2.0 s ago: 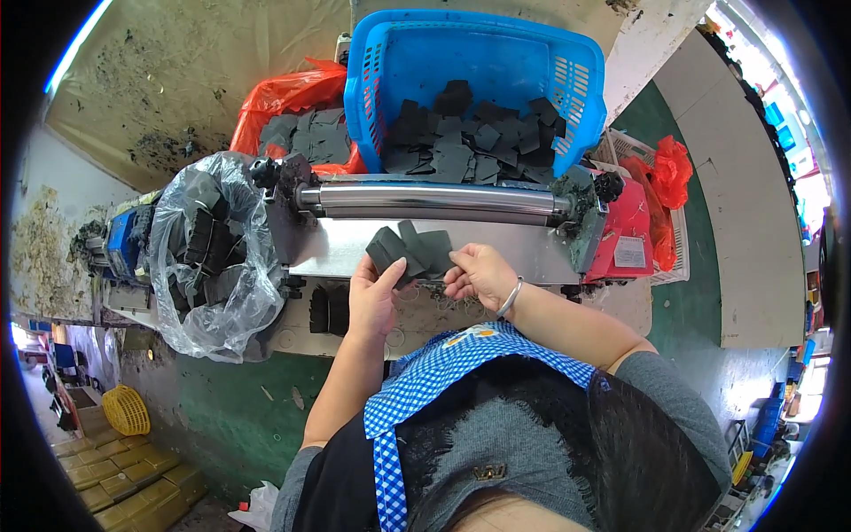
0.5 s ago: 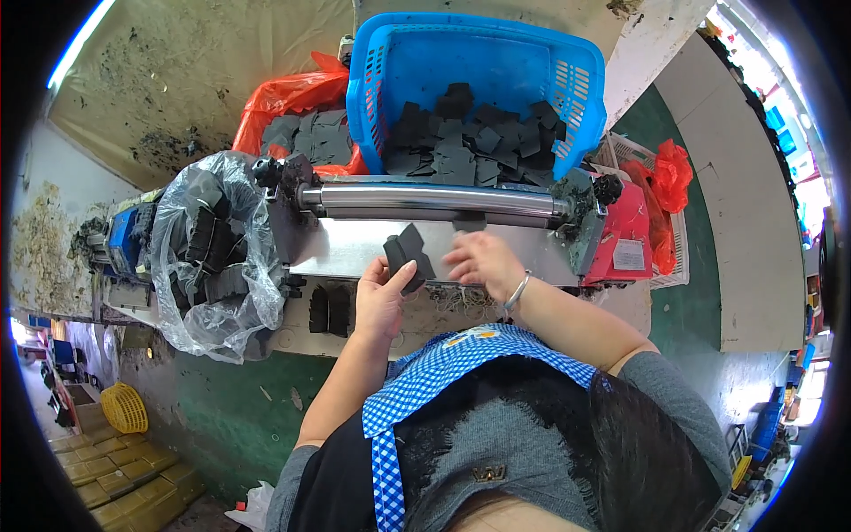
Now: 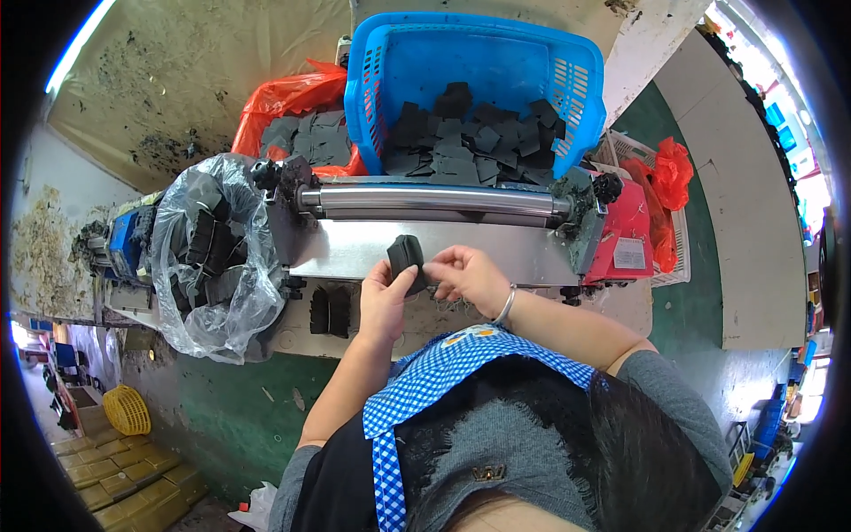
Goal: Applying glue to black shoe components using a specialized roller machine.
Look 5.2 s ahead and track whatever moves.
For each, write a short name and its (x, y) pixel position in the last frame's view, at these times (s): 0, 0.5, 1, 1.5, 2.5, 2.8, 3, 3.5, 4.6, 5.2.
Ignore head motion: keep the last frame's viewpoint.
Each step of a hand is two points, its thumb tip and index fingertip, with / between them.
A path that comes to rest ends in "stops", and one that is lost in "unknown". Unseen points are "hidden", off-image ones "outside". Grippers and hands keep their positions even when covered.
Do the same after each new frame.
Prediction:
small stack of black shoe pieces: (407, 261) (408, 260) (401, 256) (413, 257) (412, 255) (410, 253) (418, 251) stops
left hand: (411, 264)/(409, 261) (414, 264)/(412, 261) (405, 257)/(405, 256) (413, 260)/(414, 262) (415, 264)/(412, 252) (422, 265)/(417, 255) (423, 265)/(419, 258) (430, 278)/(422, 273) (425, 266)/(426, 265) (426, 264)/(428, 262)
right hand: (443, 259)/(443, 263) (438, 257)/(442, 263) (468, 230)/(467, 241) (445, 252)/(446, 258) (434, 272)/(432, 268) (430, 278)/(437, 269) (435, 279)/(440, 274) (438, 273)/(437, 272) (440, 272)/(444, 265) (463, 241)/(456, 248)

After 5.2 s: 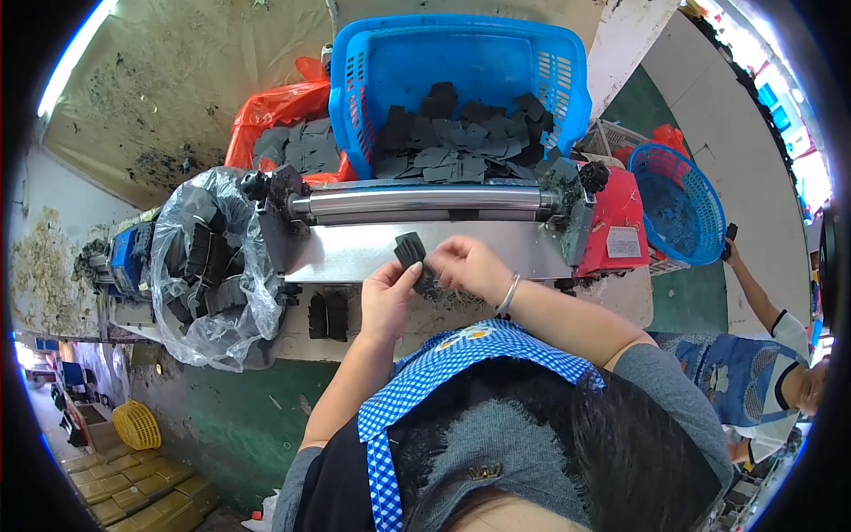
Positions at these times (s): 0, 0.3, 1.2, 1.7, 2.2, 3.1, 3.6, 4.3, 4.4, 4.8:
small stack of black shoe pieces: (412, 255) (392, 258) (403, 260) (386, 268) (374, 258) (374, 257) (356, 250) (374, 298) (414, 252) hidden
left hand: (416, 264)/(418, 263) (400, 261)/(403, 258) (404, 266)/(403, 265) (387, 275)/(387, 279) (375, 265)/(368, 272) (372, 259)/(373, 264) (358, 253)/(359, 261) (358, 302)/(361, 307) (351, 318)/(348, 323) (354, 327)/(325, 295)
right hand: (453, 240)/(447, 247) (469, 226)/(467, 236) (428, 261)/(426, 268) (405, 275)/(406, 282) (403, 252)/(404, 252) (399, 257)/(396, 265) (416, 233)/(409, 244) (381, 282)/(386, 301) (418, 249)/(417, 265) (417, 251)/(414, 259)

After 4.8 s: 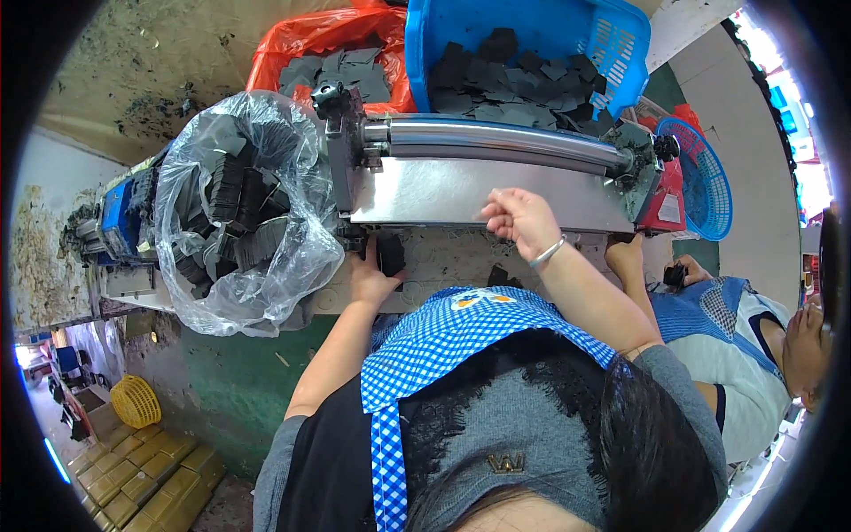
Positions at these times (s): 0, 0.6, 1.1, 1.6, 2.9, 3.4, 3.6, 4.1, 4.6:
thick bundle of black shoe pieces: (386, 253) (390, 268) (399, 249) (398, 252) (482, 266) (483, 253) (480, 247) (417, 233) (395, 239)
left hand: (401, 274)/(367, 239) (366, 238)/(401, 229) (408, 262)/(389, 230) (405, 258)/(389, 236) (379, 284)/(374, 278) (351, 260)/(340, 256) (354, 274)/(341, 274) (429, 242)/(432, 219) (406, 246)/(411, 228)
right hand: (498, 193)/(492, 201) (417, 295)/(403, 225) (421, 274)/(420, 211) (421, 276)/(414, 207) (497, 265)/(483, 258) (496, 255)/(486, 243) (494, 247)/(485, 234) (426, 279)/(440, 219) (424, 280)/(426, 236)

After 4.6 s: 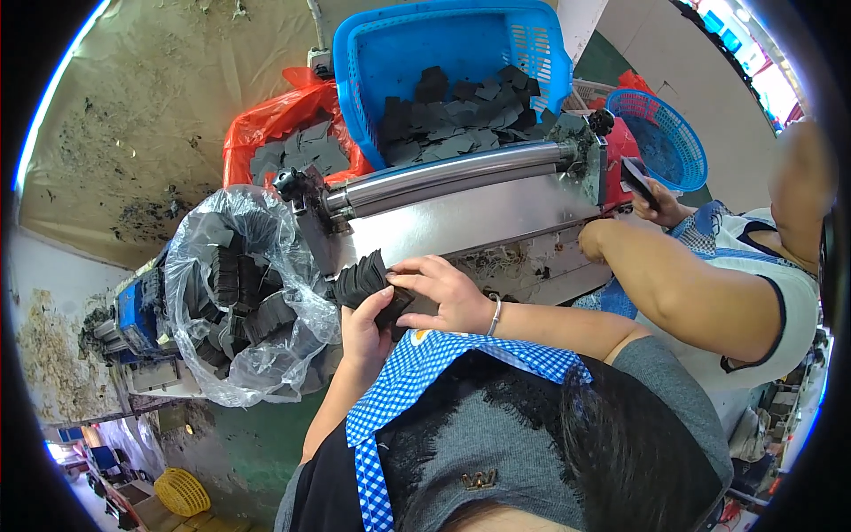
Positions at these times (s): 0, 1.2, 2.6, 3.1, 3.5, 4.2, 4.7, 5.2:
thick bundle of black shoe pieces: (371, 287) (276, 330) (359, 259) (350, 257) (343, 257) (361, 259) (356, 257) (364, 258)
left hand: (386, 292)/(387, 275) (298, 335)/(289, 312) (376, 265)/(364, 252) (366, 260)/(357, 247) (367, 260)/(356, 248) (374, 260)/(366, 251) stops
right hand: (407, 317)/(397, 278) (333, 288)/(340, 289) (399, 263)/(403, 262) (420, 212)/(421, 221) (428, 212)/(428, 221) (388, 259)/(397, 264) (405, 230)/(406, 237) (395, 251)/(402, 257)

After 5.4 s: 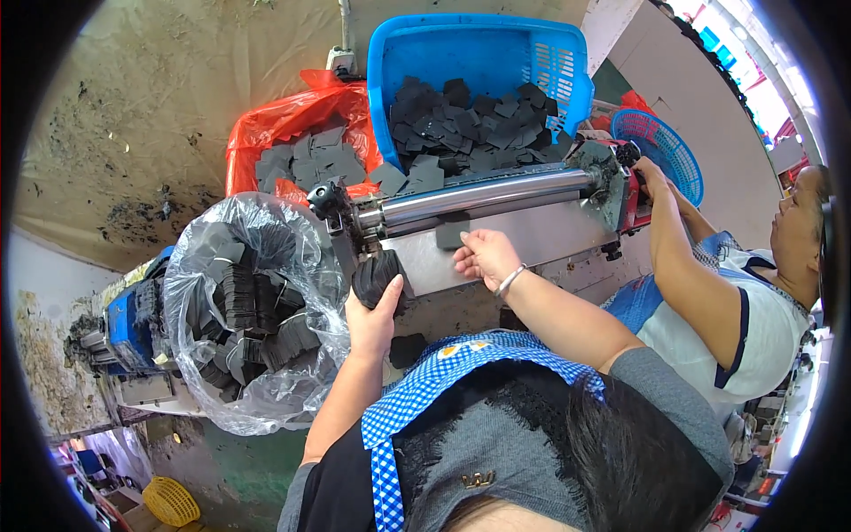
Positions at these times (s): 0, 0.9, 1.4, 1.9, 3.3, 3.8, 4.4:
thick bundle of black shoe pieces: (378, 278) (390, 277) (398, 277) (400, 277) (388, 282) (387, 282) (374, 278)
right hand: (457, 241)/(455, 253) (443, 255)/(443, 264) (429, 279)/(435, 286) (429, 281)/(433, 287) (417, 296)/(426, 284) (419, 296)/(425, 285) (456, 236)/(449, 250)

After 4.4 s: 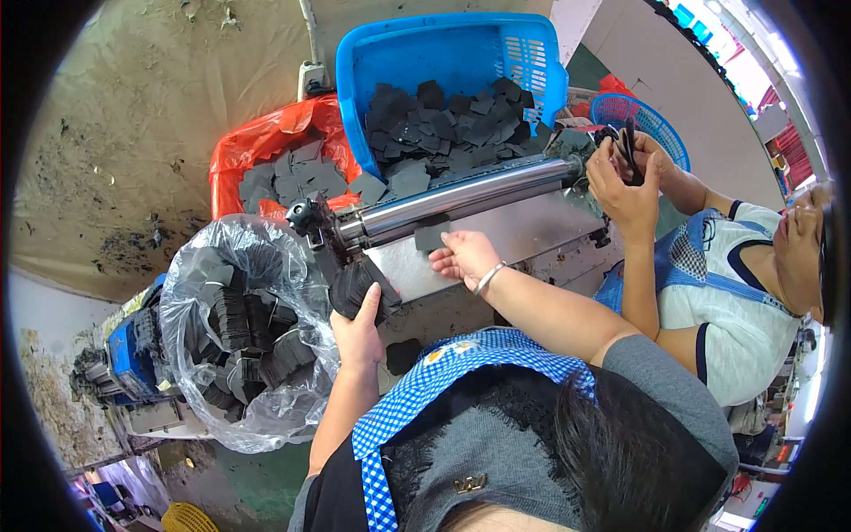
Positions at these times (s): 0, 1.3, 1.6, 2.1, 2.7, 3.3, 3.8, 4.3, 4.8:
thick bundle of black shoe pieces: (360, 289) (372, 290) (369, 291) (371, 287) (365, 286) (380, 286) stops
left hand: (379, 287)/(376, 277) (391, 289)/(385, 277) (384, 292)/(382, 278) (387, 286)/(382, 274) (379, 283)/(375, 272) (401, 294)/(383, 276) (388, 292)/(379, 272) stops
right hand: (439, 239)/(434, 253) (408, 292)/(411, 293) (414, 278)/(410, 288) (417, 271)/(419, 279) (415, 275)/(418, 281) (414, 292)/(412, 300) (432, 250)/(428, 265) (414, 288)/(415, 287) (407, 293)/(411, 289)

